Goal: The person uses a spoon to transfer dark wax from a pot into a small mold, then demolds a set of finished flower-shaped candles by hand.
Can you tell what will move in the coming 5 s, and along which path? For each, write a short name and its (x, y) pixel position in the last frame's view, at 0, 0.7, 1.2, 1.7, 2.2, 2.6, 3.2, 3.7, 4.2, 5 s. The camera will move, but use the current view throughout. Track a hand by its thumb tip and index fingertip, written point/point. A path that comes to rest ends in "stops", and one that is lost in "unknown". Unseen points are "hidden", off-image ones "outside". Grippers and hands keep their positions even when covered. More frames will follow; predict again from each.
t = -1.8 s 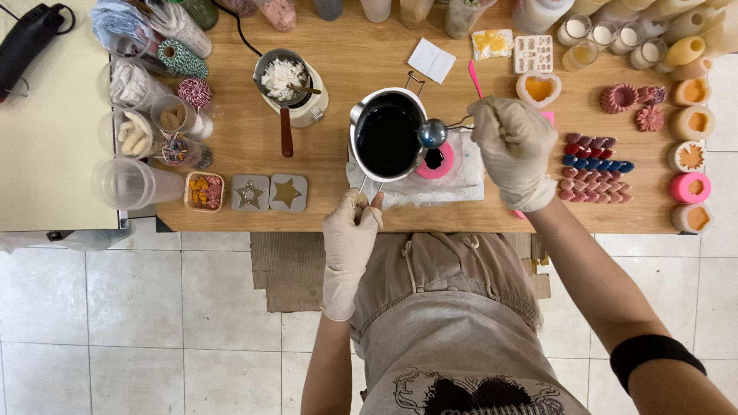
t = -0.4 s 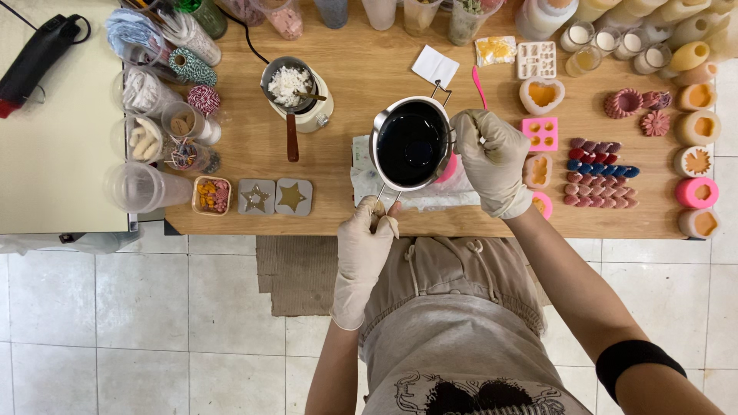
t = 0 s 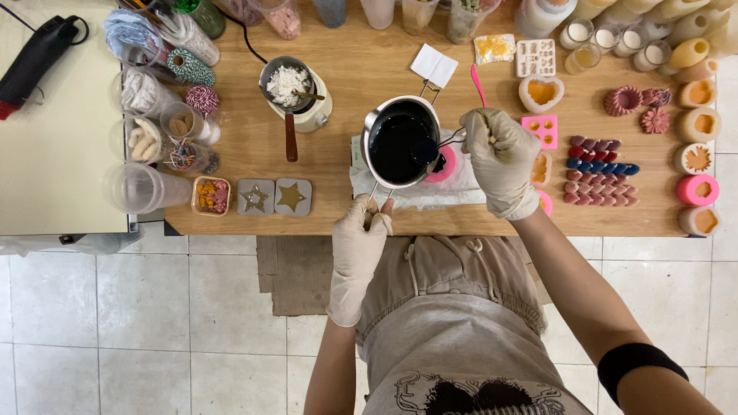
steel pouring pot of dark wax: (401, 143) (387, 139) (383, 138) (383, 138) (387, 138) (396, 137) (386, 66) (370, 45) (356, 36) (363, 52)
small metal spoon: (431, 149) (444, 158) (446, 154) (449, 148) (438, 136) (407, 129) (410, 93) (382, 61) stops
left hand: (384, 212)/(381, 218) (373, 205)/(366, 215) (370, 205)/(365, 214) (372, 206)/(367, 212) (374, 206)/(370, 213) (382, 204)/(376, 214) (370, 144)/(372, 136) (363, 112)/(356, 119) (359, 100)/(354, 108) (352, 144)/(342, 143)
right hand: (476, 116)/(466, 122) (487, 130)/(480, 136) (474, 136)/(479, 142) (490, 124)/(484, 128) (495, 99)/(483, 106) (453, 98)/(447, 102) (426, 69)/(431, 57) (495, 74)/(498, 63) (502, 108)/(503, 97) (439, 183)/(439, 117)

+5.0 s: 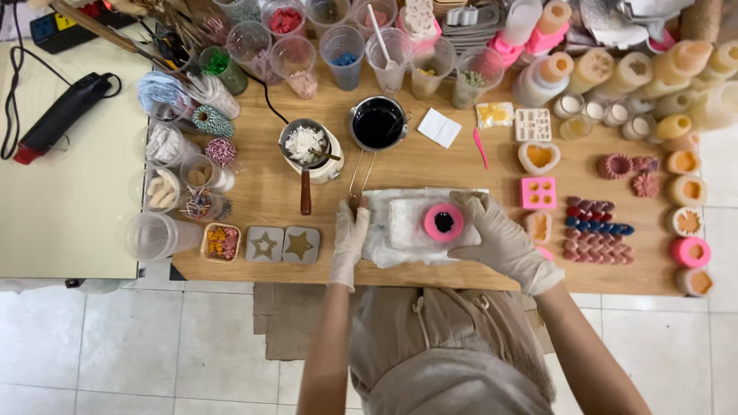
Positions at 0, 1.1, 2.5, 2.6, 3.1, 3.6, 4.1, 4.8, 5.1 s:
round pink mold with dark wax: (443, 222) (438, 230) (486, 211) (496, 206) (553, 181) (559, 171) (542, 171) (537, 166) (541, 163)
left hand: (367, 204)/(356, 200) (384, 273)/(360, 249) (401, 276)/(375, 245) (403, 279)/(378, 242) (411, 252)/(399, 224) (406, 232)/(390, 205) (419, 223)/(409, 191) (432, 225)/(424, 192) (437, 226)/(429, 193)
right hand: (451, 255)/(452, 195) (435, 244)/(425, 223) (492, 232)/(478, 202) (502, 228)/(488, 196) (554, 202)/(553, 164) (558, 186)/(559, 152) (543, 181)/(545, 153) (539, 176)/(538, 148) (537, 176)/(543, 147)

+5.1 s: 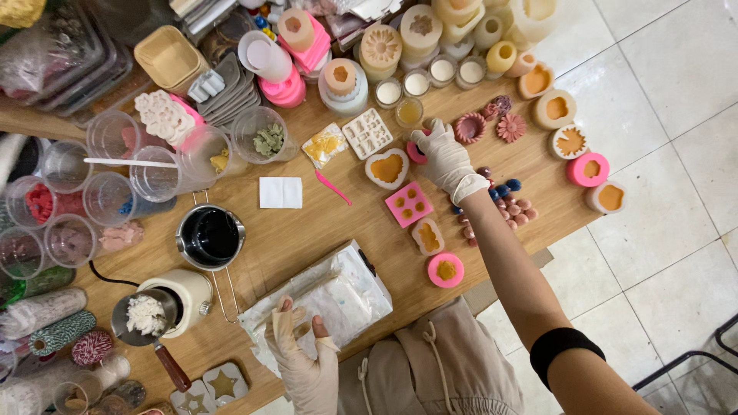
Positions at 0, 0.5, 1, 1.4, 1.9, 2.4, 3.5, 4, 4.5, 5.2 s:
round pink mold with dark wax: (417, 150) (420, 134) stops
round translucent beige silicone mold: (535, 80) (535, 80) (535, 80) (535, 80) (535, 80) (535, 80) (455, 310) outside outside outside
orange flower-shaped candle: (536, 78) (536, 78) (536, 78) (536, 78) (536, 78) (536, 78) (456, 313) outside outside outside
left hand: (320, 322)/(285, 306) (323, 331)/(287, 319) (336, 343)/(297, 329) (358, 337)/(319, 320) (365, 325)/(334, 307) (375, 318)/(346, 295) (383, 338)/(395, 272) outside/(291, 379) outside/(183, 410) outside/(179, 411)
right hand: (420, 167)/(409, 136) (518, 161)/(523, 138) (597, 215)/(661, 180) (569, 204)/(621, 185) (573, 200)/(612, 185) (570, 124)/(603, 95) (435, 316)/(460, 255) outside outside/(207, 405) outside/(205, 389)

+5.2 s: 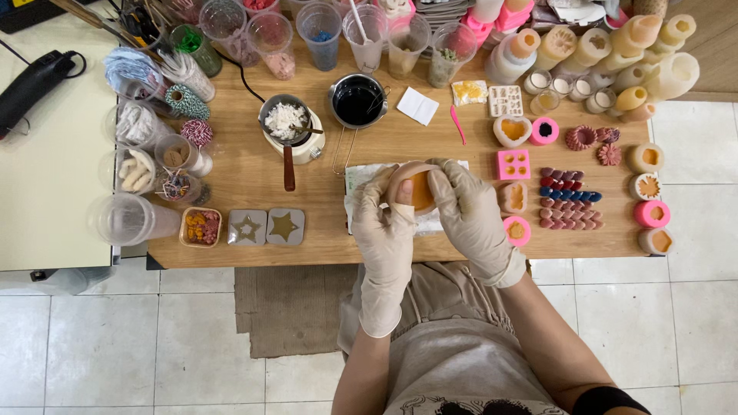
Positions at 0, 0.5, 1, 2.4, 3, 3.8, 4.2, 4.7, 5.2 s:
orange flower-shaped candle: (417, 190) (419, 193) (420, 192) (420, 190) (424, 191) (428, 191) (421, 184) (429, 186) (437, 173)
left hand: (408, 183)/(396, 173) (389, 191)/(395, 185) (413, 178)/(409, 171) (390, 191)/(392, 176) (396, 192)/(399, 174) (407, 181)/(411, 178) (399, 182)/(409, 176) (404, 185)/(407, 174) (401, 188)/(402, 174)
right hand: (432, 176)/(431, 164) (445, 172)/(437, 168) (430, 181)/(421, 167) (446, 168)/(427, 173) (445, 167)/(428, 172) (440, 169)/(427, 176) (451, 158)/(436, 167) (418, 211)/(421, 160) (433, 194)/(442, 151)

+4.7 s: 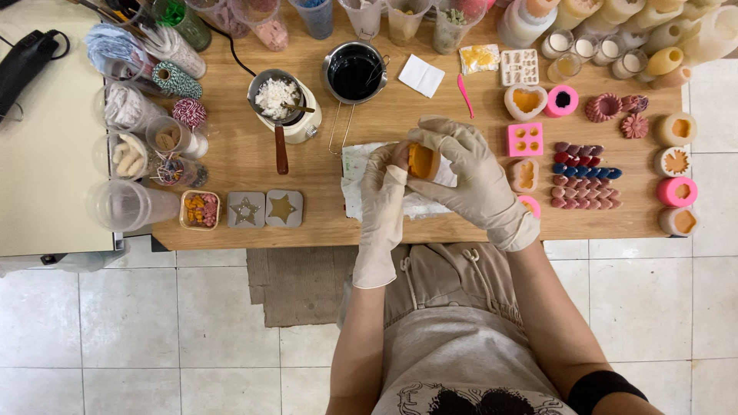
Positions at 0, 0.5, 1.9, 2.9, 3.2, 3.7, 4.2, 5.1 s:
round translucent beige silicone mold: (409, 160) (410, 159) (362, 175) (399, 169) (405, 169) (388, 169) (387, 163) (373, 133)
orange flower-shaped candle: (422, 160) (432, 146) (426, 171) hidden hidden (428, 175) stops
left hand: (398, 160)/(401, 148) (394, 163)/(397, 148) (343, 177)/(349, 169) (385, 175)/(385, 159) (391, 183)/(389, 159) (369, 174)/(370, 166) (369, 170)/(370, 160) (353, 143)/(353, 134)
right hand: (411, 188)/(413, 133) (427, 169)/(436, 121) (437, 157)/(437, 143) (399, 183)/(402, 171) (409, 175)/(417, 168) (468, 145)/(459, 146) (476, 74)/(467, 80) outside

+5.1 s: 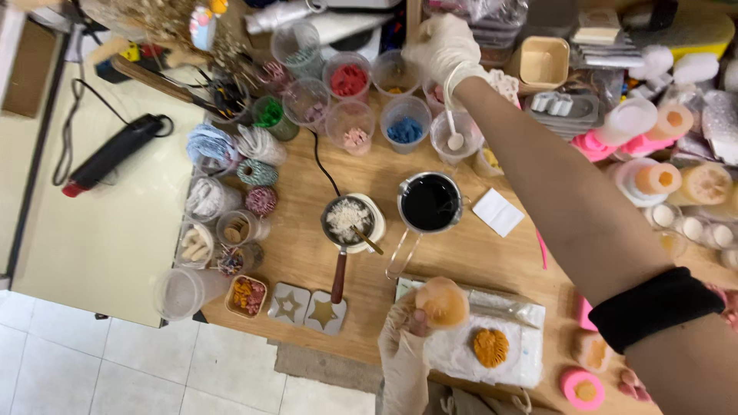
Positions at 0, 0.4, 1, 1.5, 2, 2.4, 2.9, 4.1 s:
round translucent beige silicone mold: (442, 303) (454, 309) outside outside (513, 389) stops
orange flower-shaped candle: (490, 347) (490, 347) (498, 366) (492, 359) (447, 384) (444, 390) (446, 366) (597, 414)
left hand: (418, 312)/(419, 293) (430, 317)/(425, 296) (500, 396)/(512, 347) (498, 398)/(508, 352) outside/(460, 377) outside/(457, 390) (419, 390)/(449, 378) outside
right hand: (409, 48)/(415, 42) (481, 339)/(447, 249) outside/(669, 411) outside outside/(522, 385) outside/(525, 380) outside/(537, 412) outside

